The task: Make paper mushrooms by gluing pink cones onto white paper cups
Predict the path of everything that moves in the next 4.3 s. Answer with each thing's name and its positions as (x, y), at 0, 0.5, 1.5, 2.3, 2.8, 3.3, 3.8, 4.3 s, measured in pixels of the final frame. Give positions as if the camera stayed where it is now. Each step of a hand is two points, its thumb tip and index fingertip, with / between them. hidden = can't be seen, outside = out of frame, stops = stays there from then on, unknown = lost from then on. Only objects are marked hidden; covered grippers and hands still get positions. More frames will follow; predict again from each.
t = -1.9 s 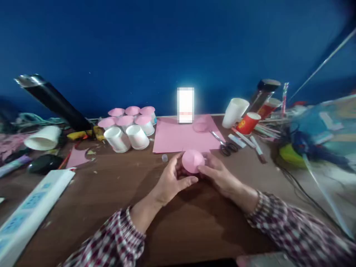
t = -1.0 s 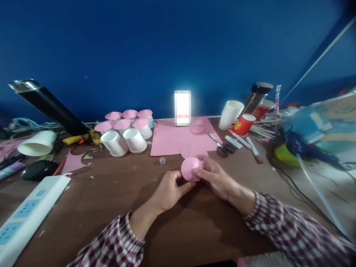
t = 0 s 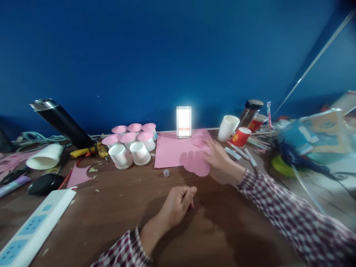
slit pink paper circle: (202, 169) (202, 171) (202, 174) (196, 185) (193, 195) (194, 196) (192, 197) (190, 198)
white glue stick: (233, 154) (233, 154) (233, 154) (233, 154) (233, 154) (233, 150) (233, 147) (200, 190)
left hand: (195, 187)/(193, 209) (198, 189)/(198, 192) (197, 170)/(194, 170) (192, 181)/(189, 173) (187, 189)/(187, 185) (185, 190)/(184, 186) (187, 191)/(188, 188) (186, 191)/(190, 187)
right hand: (203, 151)/(202, 141) (200, 172)/(200, 158) (199, 181)/(198, 162) (199, 182)/(194, 169) (197, 190)/(190, 182) (227, 151)/(226, 147) (233, 149)/(233, 147) (199, 194)/(196, 190)

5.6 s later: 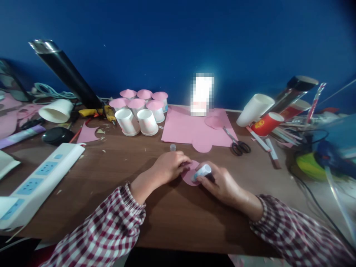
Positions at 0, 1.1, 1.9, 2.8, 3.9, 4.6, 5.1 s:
right hand: (199, 177)/(197, 173) (193, 178)/(192, 176) (195, 181)/(194, 179) (199, 177)/(197, 173) (193, 180)/(191, 179) (194, 179)/(194, 178) (196, 178)/(196, 177)

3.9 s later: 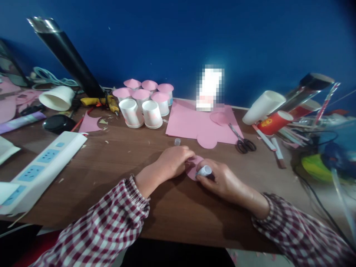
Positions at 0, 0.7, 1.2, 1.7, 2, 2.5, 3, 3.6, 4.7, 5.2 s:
slit pink paper circle: (194, 168) (194, 168) (194, 168) (193, 168) (193, 168) (198, 168) (199, 169) (200, 169) (205, 170) (205, 169)
white glue stick: (204, 171) (205, 171) (205, 169) (202, 172) (202, 172) (252, 136) (260, 132) (259, 136) (267, 138) (267, 138)
left hand: (191, 162)/(194, 161) (190, 161)/(194, 161) (191, 162)/(193, 161) (190, 161)/(194, 161) (191, 162)/(194, 161) (194, 164)/(197, 157) (195, 164)/(195, 157) (196, 164)/(196, 155) (200, 169)/(199, 156) (202, 164)/(201, 155)
right hand: (198, 175)/(197, 175) (199, 174)/(199, 173) (202, 173)/(201, 173) (199, 175)/(198, 173) (199, 176)/(197, 174) (251, 136)/(248, 132) (261, 135)/(261, 133) (253, 137)/(253, 131) (210, 167)/(207, 159) (212, 165)/(212, 163)

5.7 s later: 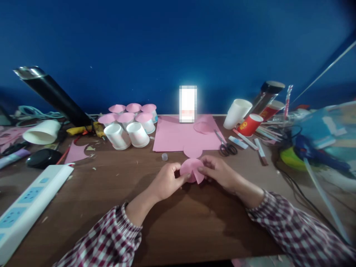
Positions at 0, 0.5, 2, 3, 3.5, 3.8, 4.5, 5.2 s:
left hand: (192, 174)/(188, 178) (195, 173)/(192, 175) (193, 167)/(190, 169) (195, 170)/(191, 167) (196, 172)/(190, 164) (198, 175)/(192, 163) (199, 177)/(191, 161) (200, 174)/(188, 156)

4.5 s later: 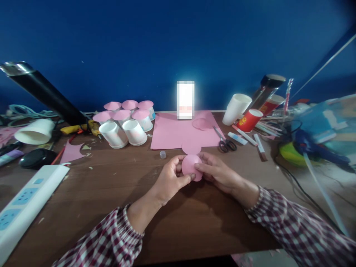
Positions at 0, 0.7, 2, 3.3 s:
slit pink paper circle: (192, 167) (190, 161) (190, 161) (201, 119)
left hand: (198, 174)/(190, 159) (198, 171)/(186, 153) (193, 168)/(183, 150) (189, 164)/(184, 155)
right hand: (195, 164)/(195, 161) (194, 166)/(194, 159) (192, 172)/(192, 160) (204, 123)/(207, 116)

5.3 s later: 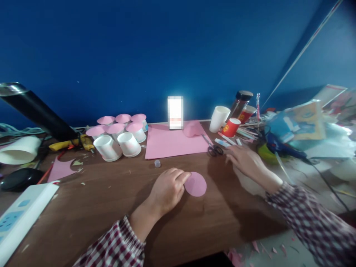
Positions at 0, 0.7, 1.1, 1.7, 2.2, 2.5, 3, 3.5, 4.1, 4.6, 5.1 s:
slit pink paper circle: (195, 184) (185, 190) (182, 178) stops
white glue stick: (222, 143) (219, 139) (197, 151) (196, 169) (191, 178) (191, 179) (193, 173) (191, 175) (191, 176) (193, 172) (189, 178)
left hand: (182, 184)/(191, 175) (177, 183)/(190, 183) (175, 176)/(176, 174) (177, 178)/(180, 174) (178, 176)/(180, 173) (176, 178)/(179, 173) (176, 179)/(179, 174) (176, 179)/(180, 175) (177, 177)/(179, 174) (176, 178)/(182, 170) (179, 178)/(180, 178)
right hand: (229, 153)/(224, 150) (224, 135)/(221, 137) (200, 146)/(198, 150) (195, 166)/(193, 166) (188, 181)/(186, 177) (186, 184)/(186, 182) (190, 169)/(190, 172) (188, 179)/(186, 176) (187, 179)/(187, 180) (189, 172)/(190, 174) (184, 182)/(183, 180)

